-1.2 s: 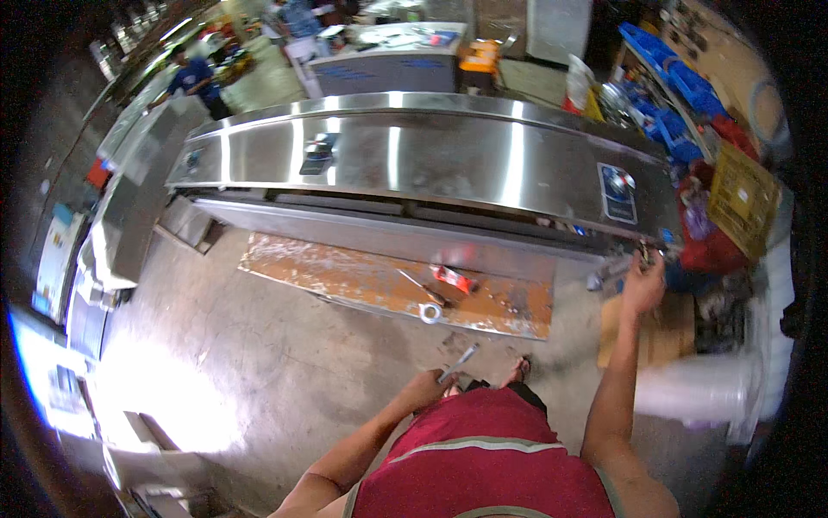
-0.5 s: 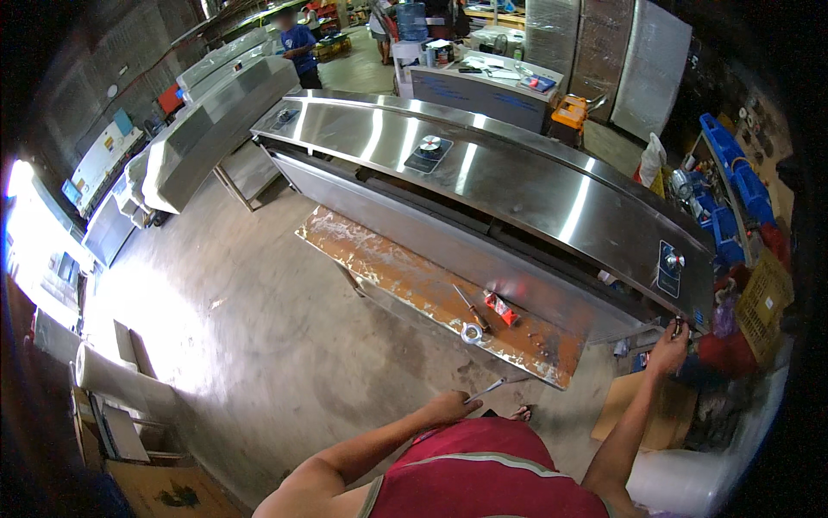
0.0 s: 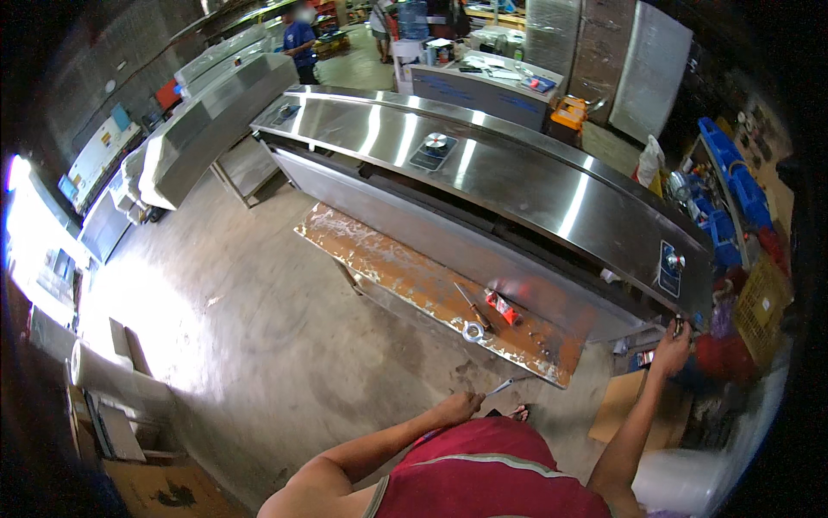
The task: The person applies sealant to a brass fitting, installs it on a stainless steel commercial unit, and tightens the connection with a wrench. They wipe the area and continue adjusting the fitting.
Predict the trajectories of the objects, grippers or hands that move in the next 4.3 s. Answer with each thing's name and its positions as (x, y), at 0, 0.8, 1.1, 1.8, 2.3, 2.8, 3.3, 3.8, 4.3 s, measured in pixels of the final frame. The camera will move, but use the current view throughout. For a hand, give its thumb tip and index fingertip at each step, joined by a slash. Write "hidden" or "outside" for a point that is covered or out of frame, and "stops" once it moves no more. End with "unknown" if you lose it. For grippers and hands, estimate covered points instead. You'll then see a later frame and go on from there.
silver open-end wrench: (493, 391) (620, 342) (634, 329) (623, 334) (625, 331) (638, 324) (645, 321) stops
left hand: (482, 398)/(478, 406) (604, 351)/(599, 348) (621, 338)/(617, 335) (625, 340)/(619, 339) (619, 340)/(614, 335) (625, 330)/(623, 323) (637, 325)/(632, 320) stops
right hand: (674, 321)/(686, 320) (639, 356)/(629, 349) (652, 339)/(645, 337) (653, 334)/(648, 332) (651, 333)/(643, 331) (656, 330)/(644, 330) (660, 328)/(645, 328) (648, 326)/(636, 330) (654, 324)/(634, 327)

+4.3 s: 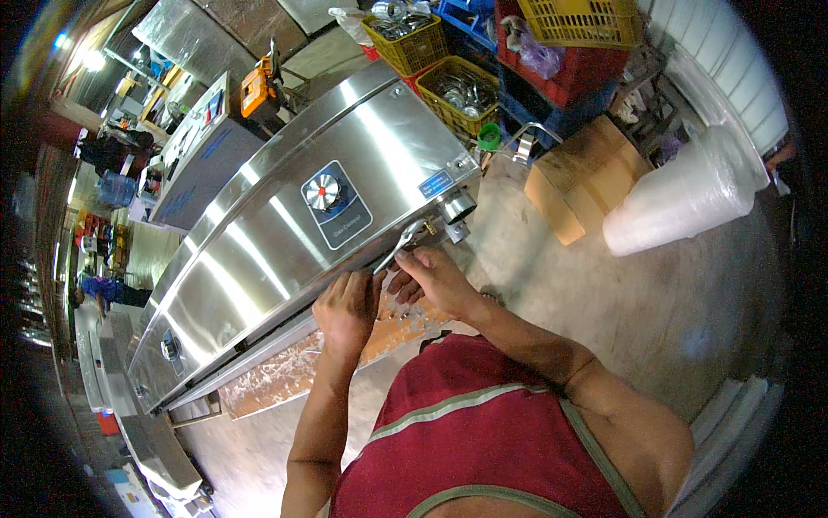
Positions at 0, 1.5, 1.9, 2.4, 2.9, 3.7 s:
silver open-end wrench: (393, 253) hidden (388, 282) hidden hidden (307, 370)
left hand: (380, 275)/(367, 279) (390, 261)/(397, 277) (359, 248)/(394, 284) (355, 241)/(399, 282) (391, 262)/(395, 282) (319, 368)/(325, 372)
right hand: (399, 252)/(391, 272) (395, 241)/(380, 265) (392, 245)/(374, 274) (377, 260)/(376, 292) (393, 274)/(381, 287) (420, 334)/(411, 326)

